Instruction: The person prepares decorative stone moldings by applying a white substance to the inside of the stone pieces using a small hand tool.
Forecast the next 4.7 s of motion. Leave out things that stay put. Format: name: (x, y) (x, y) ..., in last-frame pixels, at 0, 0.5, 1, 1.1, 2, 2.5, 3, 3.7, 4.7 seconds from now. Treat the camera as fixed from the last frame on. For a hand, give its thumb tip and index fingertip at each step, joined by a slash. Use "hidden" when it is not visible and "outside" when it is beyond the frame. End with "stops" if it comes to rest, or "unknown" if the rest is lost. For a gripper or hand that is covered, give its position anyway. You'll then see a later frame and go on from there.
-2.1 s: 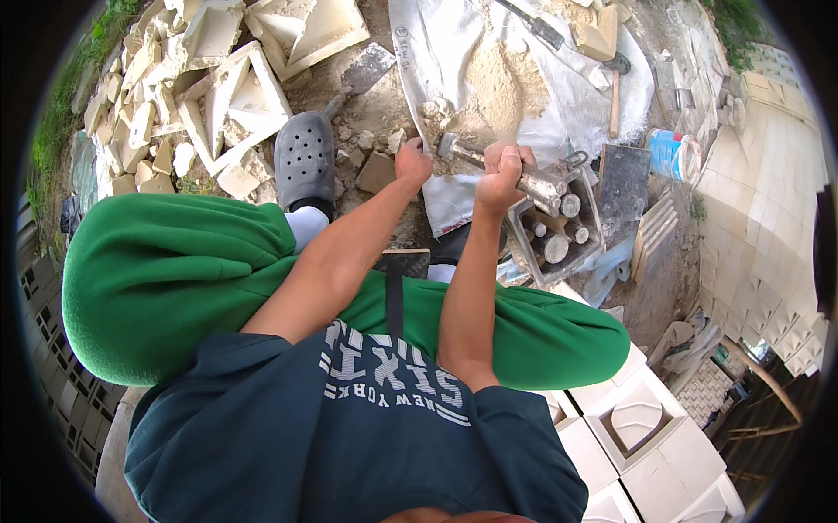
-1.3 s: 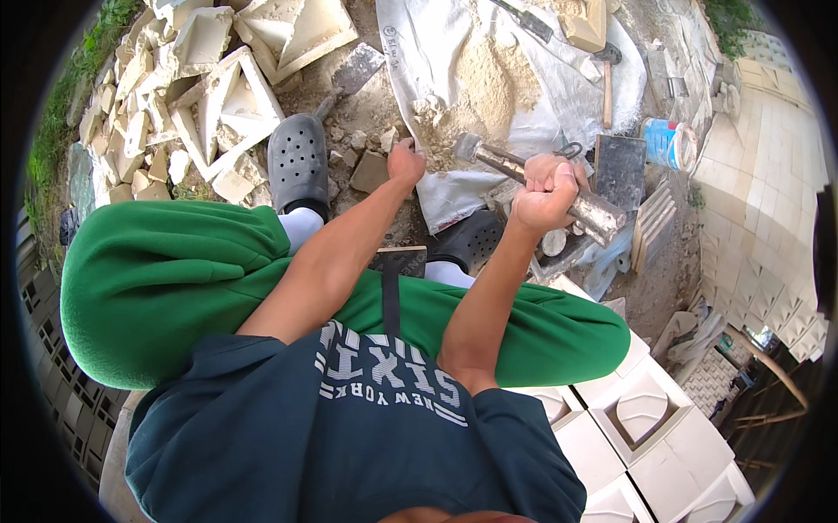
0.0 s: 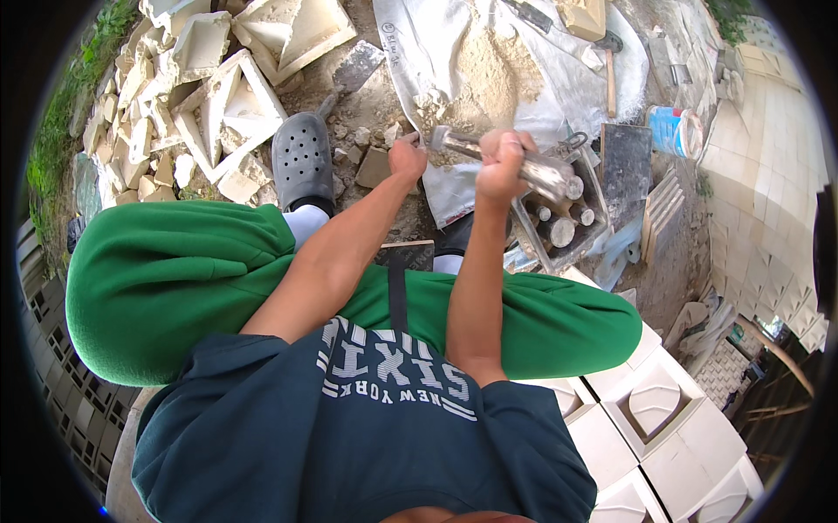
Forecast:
metal hand tamper: (501, 158) (498, 140) (516, 124) (510, 121) (510, 139) (497, 139) (514, 156) (551, 188) (521, 164)
left hand: (421, 147)/(418, 136) (423, 146)/(420, 135) (426, 142)/(423, 132) (427, 141)/(423, 132) (421, 136)/(421, 134) (415, 134)/(417, 130) (427, 152)/(423, 151) (430, 166)/(424, 168) (425, 151)/(421, 145)
right hand: (512, 136)/(511, 157) (506, 117)/(506, 139) (534, 99)/(533, 120) (524, 97)/(524, 117) (528, 118)/(527, 139) (502, 117)/(504, 137) (535, 136)/(533, 155) (573, 170)/(568, 188) (533, 138)/(528, 157)

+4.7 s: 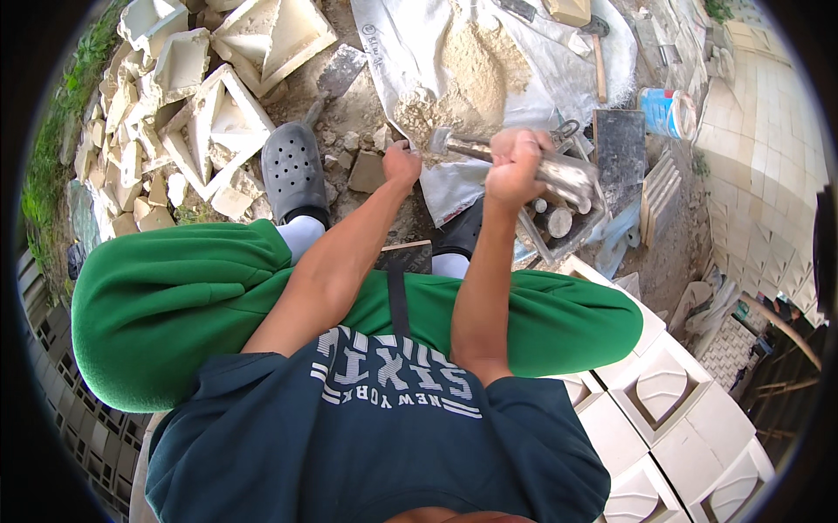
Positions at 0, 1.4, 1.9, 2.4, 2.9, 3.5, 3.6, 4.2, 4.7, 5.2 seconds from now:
metal hand tamper: (512, 160) (503, 154) (503, 151) (503, 153) (524, 141) (525, 167) (498, 151) (548, 188) (559, 195) (562, 197)
white woven sack: (487, 76) (488, 81) (488, 78) (490, 75) (489, 70) (492, 74) (498, 72) (526, 95) (526, 103) (538, 109)
left hand: (416, 150)/(412, 144) (419, 154)/(412, 150) (417, 157)/(412, 151) (412, 157)/(409, 152) (410, 153)/(405, 145) (407, 146)/(406, 141) (407, 146)/(405, 142) (408, 128)/(402, 124) (413, 105)/(422, 89) (432, 129)/(439, 122)
right hand: (523, 132)/(520, 152) (512, 131)/(511, 153) (516, 124)/(517, 146) (506, 121)/(504, 140) (534, 113)/(531, 132) (523, 132)/(526, 155) (502, 125)/(505, 143) (563, 164)/(558, 183) (568, 173)/(561, 189) (572, 170)/(564, 189)

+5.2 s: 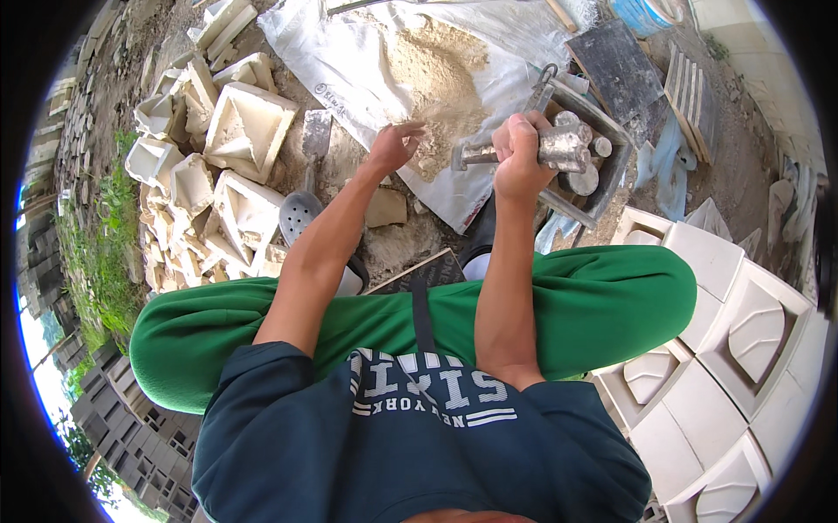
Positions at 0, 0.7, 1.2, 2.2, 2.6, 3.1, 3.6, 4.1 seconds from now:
metal hand tamper: (520, 153) (477, 160) (463, 162) (460, 158) (445, 158) (457, 158) (454, 154) (444, 154)
white woven sack: (436, 81) (406, 86) (395, 82) (395, 92) (400, 87) (399, 84) (401, 83) (406, 84)
left hand: (417, 144)/(422, 134) (427, 183)/(420, 178) (423, 177)/(417, 170) (411, 177)/(406, 169) (417, 175)/(411, 169) (419, 174)/(413, 167) (415, 173)/(409, 167) (407, 176)/(403, 169)
right hand: (515, 118)/(518, 144) (466, 130)/(478, 151) (459, 134)/(474, 158) (445, 121)/(456, 143) (429, 129)/(440, 148) (445, 127)/(457, 149) (434, 128)/(450, 148) (414, 136)/(426, 154)

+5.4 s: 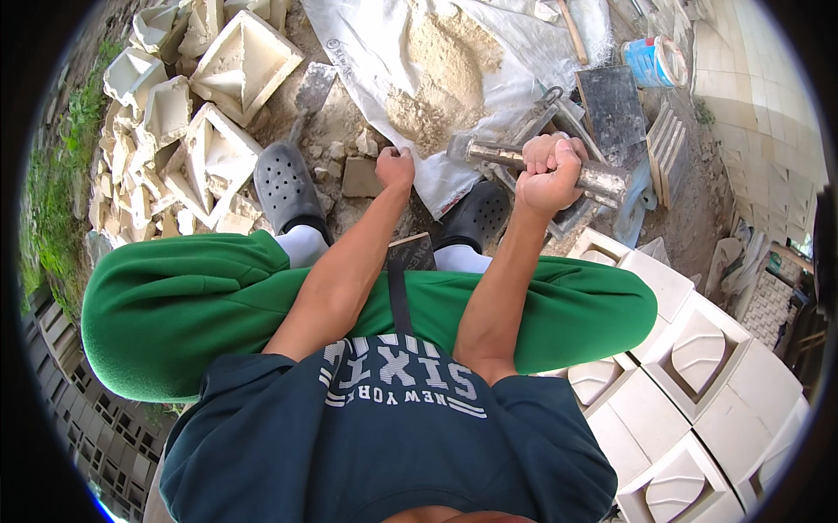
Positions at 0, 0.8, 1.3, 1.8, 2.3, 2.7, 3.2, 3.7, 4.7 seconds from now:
metal hand tamper: (541, 165) (486, 116) (471, 125) (473, 129) (500, 134) (493, 144) (483, 138) (491, 140) (509, 132)
left hand: (410, 147)/(402, 152) (405, 144)/(399, 144) (408, 147)/(404, 146) (406, 150)/(404, 150) (410, 151)/(408, 152) (414, 155)/(411, 158) (406, 161)/(405, 164) (411, 160)/(408, 163) (419, 158)/(422, 163)
right hand: (564, 145)/(562, 167) (482, 85)/(485, 104) (481, 98)/(482, 115) (480, 104)/(484, 123) (509, 113)/(513, 131) (501, 118)/(505, 136) (489, 117)/(496, 137) (496, 109)/(500, 129) (520, 106)/(515, 122)

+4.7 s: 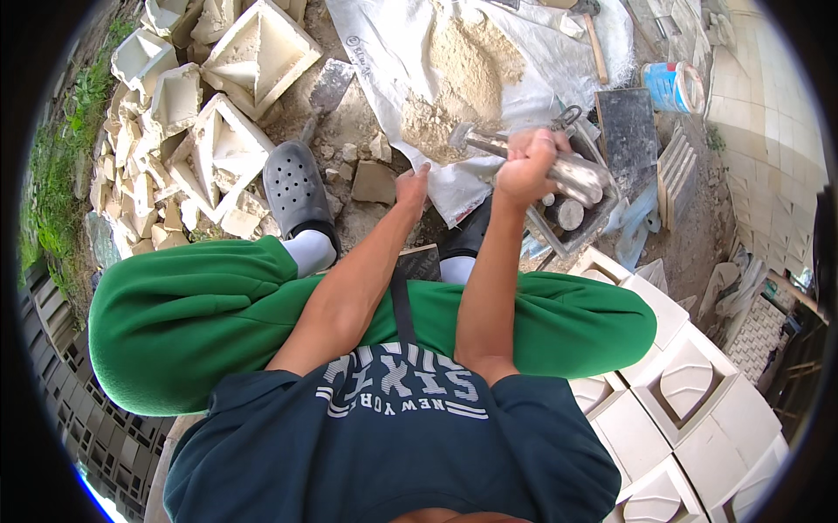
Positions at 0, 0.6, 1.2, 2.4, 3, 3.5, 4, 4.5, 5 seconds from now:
metal hand tamper: (528, 158) (526, 151) (562, 181) (529, 165) (554, 177) (506, 163) (515, 161) (512, 151) (504, 138)
right hand: (542, 133)/(535, 148) (553, 126)/(550, 147) (590, 162)/(581, 181) (545, 136)/(542, 155) (574, 153)/(568, 170) (511, 138)/(508, 154) (530, 138)/(528, 155) (525, 126)/(528, 143) (522, 120)/(523, 138)

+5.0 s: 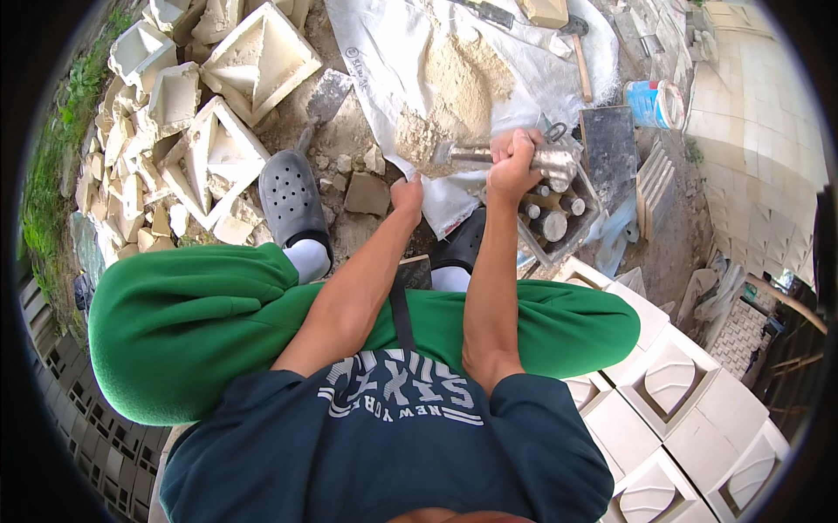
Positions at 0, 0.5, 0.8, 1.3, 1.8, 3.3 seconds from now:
metal hand tamper: (507, 158) (510, 160) (494, 135) (507, 131) (488, 147) (504, 137)
left hand: (418, 175)/(419, 181) (411, 164)/(407, 165) stops
right hand: (525, 142)/(525, 159) (519, 130)/(520, 151) (501, 112)/(506, 126) (519, 111)/(522, 129) (493, 129)/(495, 145) (510, 110)/(512, 128)

